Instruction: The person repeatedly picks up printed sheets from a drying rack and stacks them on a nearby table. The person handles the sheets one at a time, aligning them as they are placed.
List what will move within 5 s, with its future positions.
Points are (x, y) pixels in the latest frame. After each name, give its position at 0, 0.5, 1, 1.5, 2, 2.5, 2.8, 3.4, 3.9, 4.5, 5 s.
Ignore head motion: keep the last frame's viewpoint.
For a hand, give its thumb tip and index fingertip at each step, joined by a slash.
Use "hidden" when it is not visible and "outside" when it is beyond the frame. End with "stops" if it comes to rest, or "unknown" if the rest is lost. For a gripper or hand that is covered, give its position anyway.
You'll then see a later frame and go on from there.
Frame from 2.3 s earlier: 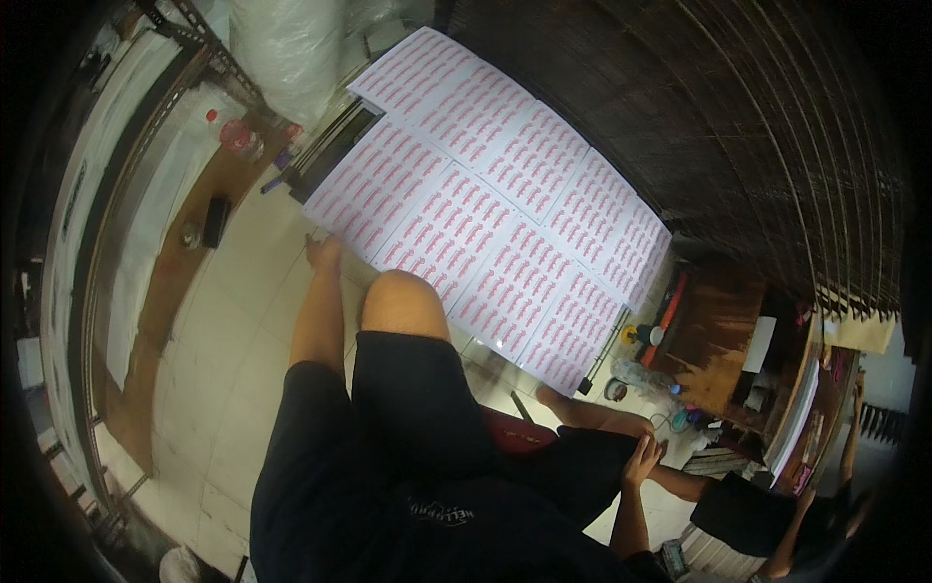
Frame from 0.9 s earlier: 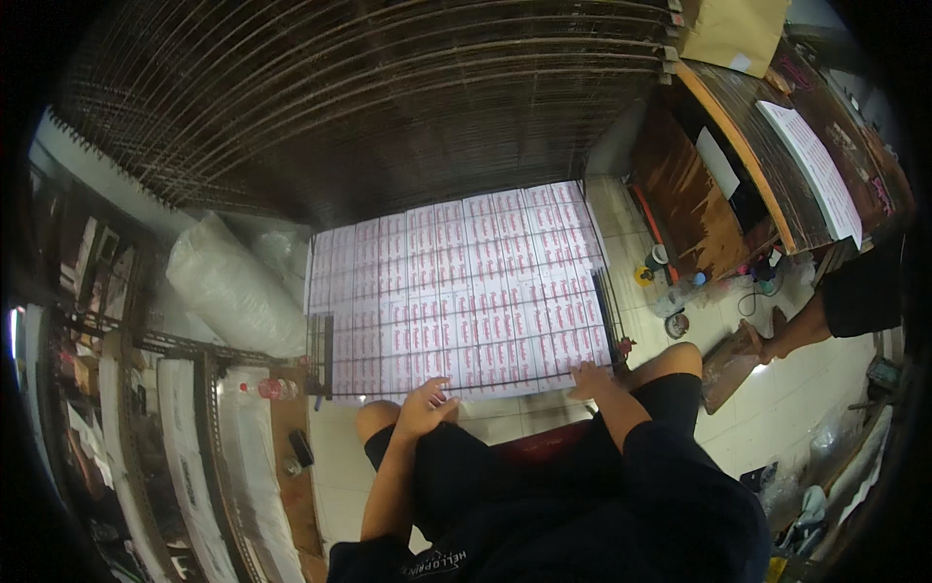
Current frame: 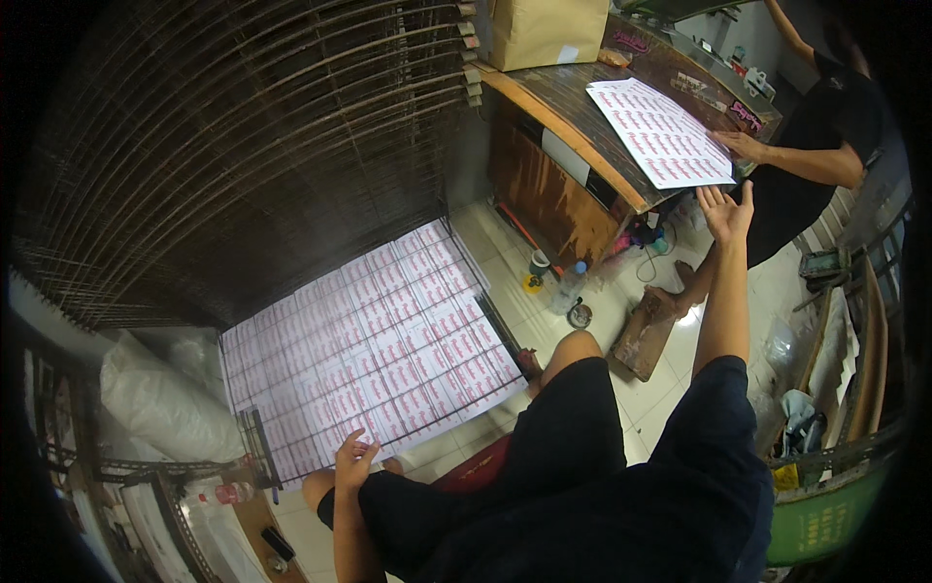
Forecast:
white sheet with red print: (663, 134) (638, 147) (468, 263) (440, 256) stops
left hand: (377, 446)/(364, 431) (365, 462)/(351, 450) (324, 475)/(317, 474) (320, 478)/(316, 477) (321, 469)/(315, 469) (319, 470)/(315, 470) (320, 472)/(315, 474) (328, 461)/(321, 461) (331, 461)/(321, 460) (331, 460)/(321, 459) (320, 476)/(315, 474)
right hand: (743, 182)/(718, 189) (693, 208)/(695, 188) (538, 299)/(540, 280) (478, 280)/(481, 264) (476, 282)/(482, 268) (477, 284)/(488, 280) (483, 314)/(496, 317) (523, 300)/(524, 289) (531, 326)/(534, 317) (531, 329)/(533, 320) (650, 265)/(649, 261)

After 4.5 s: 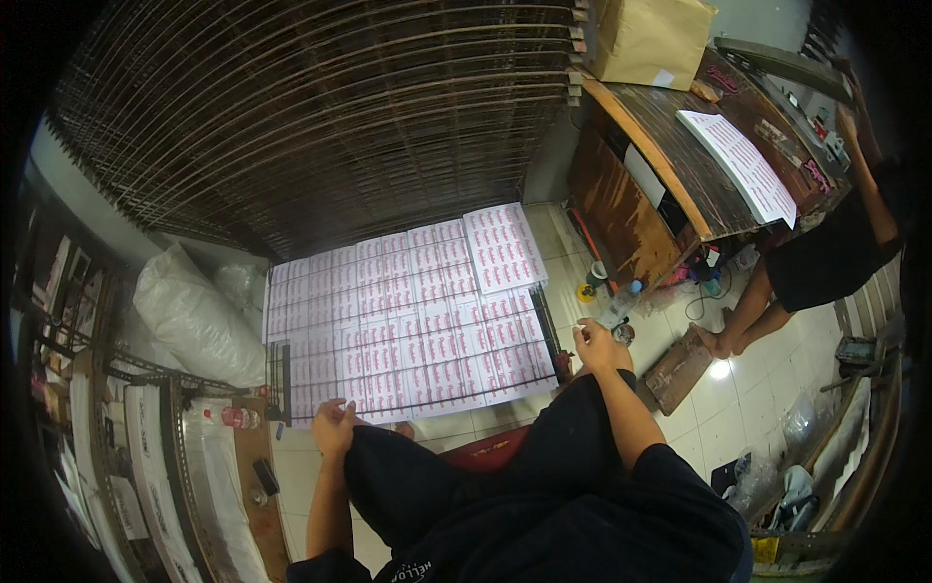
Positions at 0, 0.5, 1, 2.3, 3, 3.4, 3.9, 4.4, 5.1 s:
white sheet with red print: hidden (787, 112) (753, 171) (517, 284) (436, 257) stops
left hand: (351, 406)/(342, 403) (335, 417)/(331, 415) (329, 425)/(324, 423) (500, 364)/(492, 346) (426, 308)/(414, 300) (433, 308)/(418, 308) (434, 317)/(426, 316) (435, 316)/(426, 318) (435, 320)/(424, 324)
right hand: (577, 330)/(580, 322) (700, 297)/(700, 294) (823, 240)/(791, 240) (564, 361)/(564, 346) (619, 381)/(627, 364) (626, 378)/(633, 364) stops

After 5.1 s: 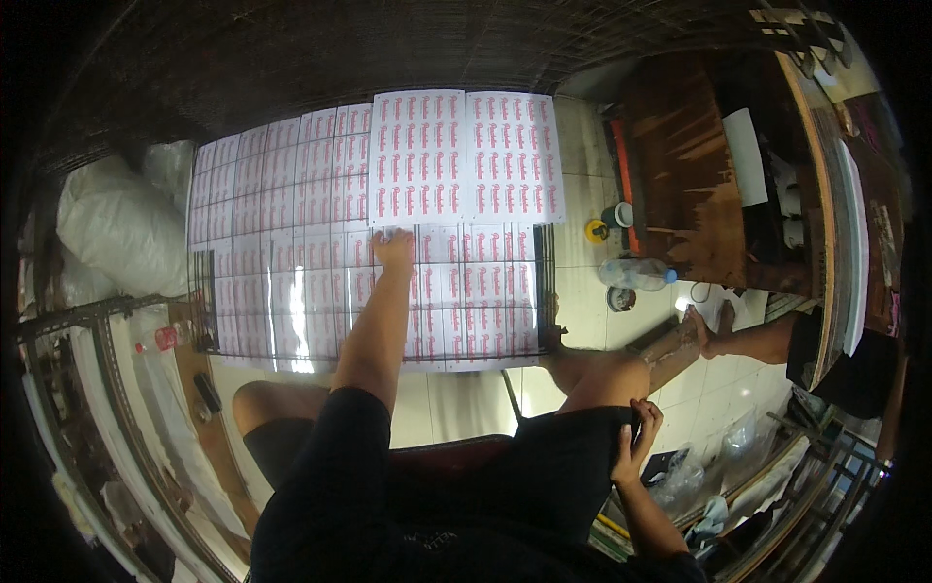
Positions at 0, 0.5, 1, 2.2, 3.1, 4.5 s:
white sheet with red print: hidden hidden hidden (872, 319) (501, 341) (331, 166)
left hand: (399, 231)/(383, 229) (430, 343)/(432, 323) (383, 360)/(378, 344) (429, 348)/(422, 326) (448, 374)/(428, 337) (325, 221)/(315, 222)
right hand: (626, 426)/(635, 404) (616, 422)/(631, 404) (824, 419)/(830, 408) (833, 365)/(843, 339) (551, 435)/(568, 414) (634, 395)/(637, 380)

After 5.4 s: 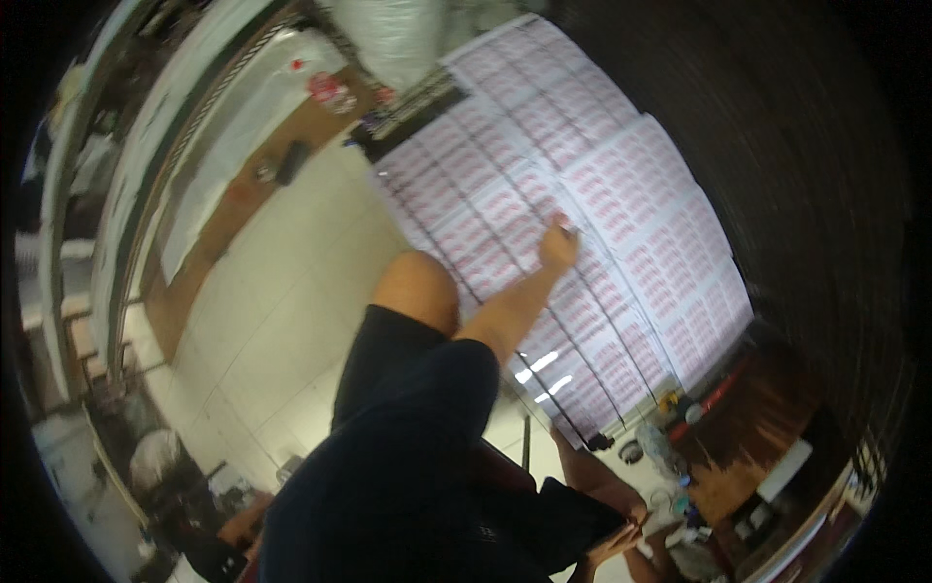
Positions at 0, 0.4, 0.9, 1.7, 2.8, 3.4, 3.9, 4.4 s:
white sheet with red print: hidden hidden hidden hidden hidden outside (733, 548) (720, 494)
left hand: (574, 230)/(561, 214) (594, 256)/(584, 241) (653, 251)/(633, 225) (574, 395)/(598, 355) (553, 385)/(575, 350) (553, 381)/(575, 345) (596, 494)/(635, 455) (620, 504)/(652, 470)
right hand: (620, 529)/(630, 520) (637, 535)/(649, 532) (625, 520)/(642, 514) outside outside outside outside (634, 551)/(671, 546)

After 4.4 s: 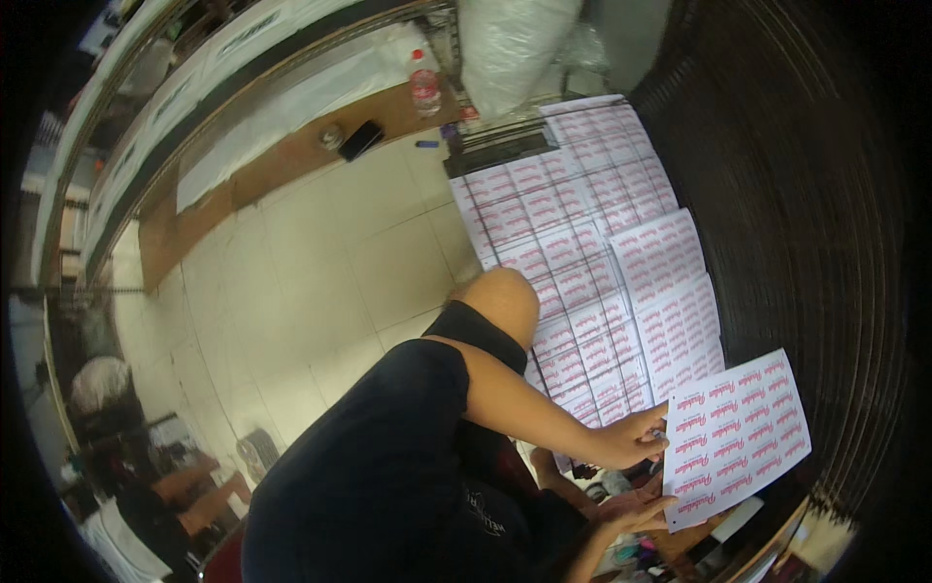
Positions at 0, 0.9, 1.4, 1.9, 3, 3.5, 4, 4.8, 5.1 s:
white sheet with red print: (732, 437) (637, 198) (627, 195) (625, 203) (623, 207) (645, 211) stops
white sheet with red print: hidden hidden hidden hidden hidden hidden hidden (757, 580) (773, 535)
left hand: (663, 446)/(683, 415) (594, 201)/(594, 181) (586, 188)/(585, 176) (585, 195)/(584, 186) (582, 203)/(569, 188) (661, 231)/(655, 215) (573, 448)/(597, 430) (579, 405)/(586, 384) (612, 455)/(629, 434)
right hand: (673, 499)/(693, 507) (607, 558)/(628, 556) (611, 562)/(632, 560) unknown

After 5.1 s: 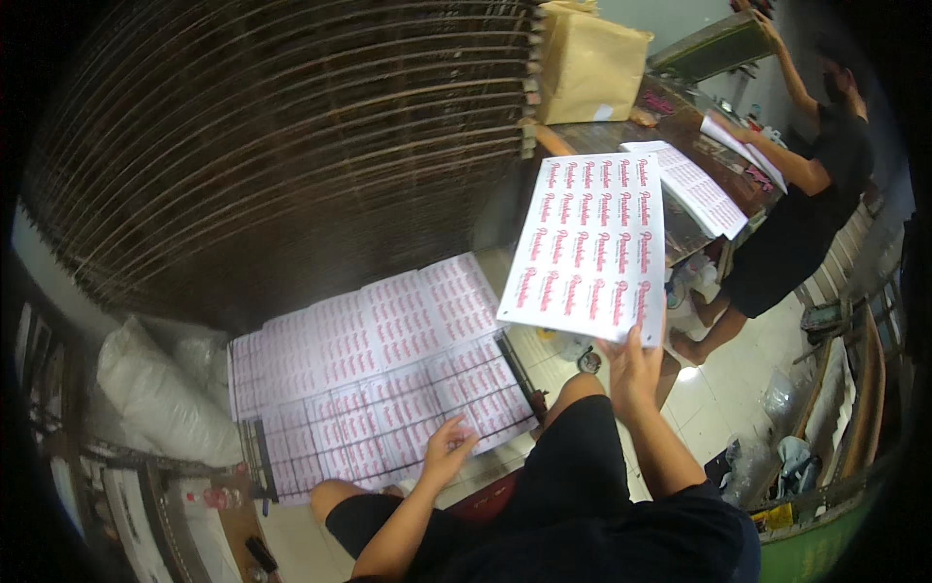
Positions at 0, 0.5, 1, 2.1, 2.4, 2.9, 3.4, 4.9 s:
white sheet with red print: (590, 243) (486, 300) (297, 410) (268, 357) stops
left hand: (475, 438)/(462, 416) (497, 413)/(476, 389) (328, 482)/(315, 479) (272, 395)/(264, 394) (276, 396)/(267, 395) (284, 398)/(279, 403) (355, 407)/(342, 394) (481, 442)/(462, 433)
right hand: (635, 327)/(657, 297) (521, 436)/(549, 376) (652, 370)/(653, 352) (648, 354)/(657, 339) (650, 352)/(661, 339) (663, 352)/(671, 337) (654, 364)/(660, 347) (797, 217)/(766, 212)

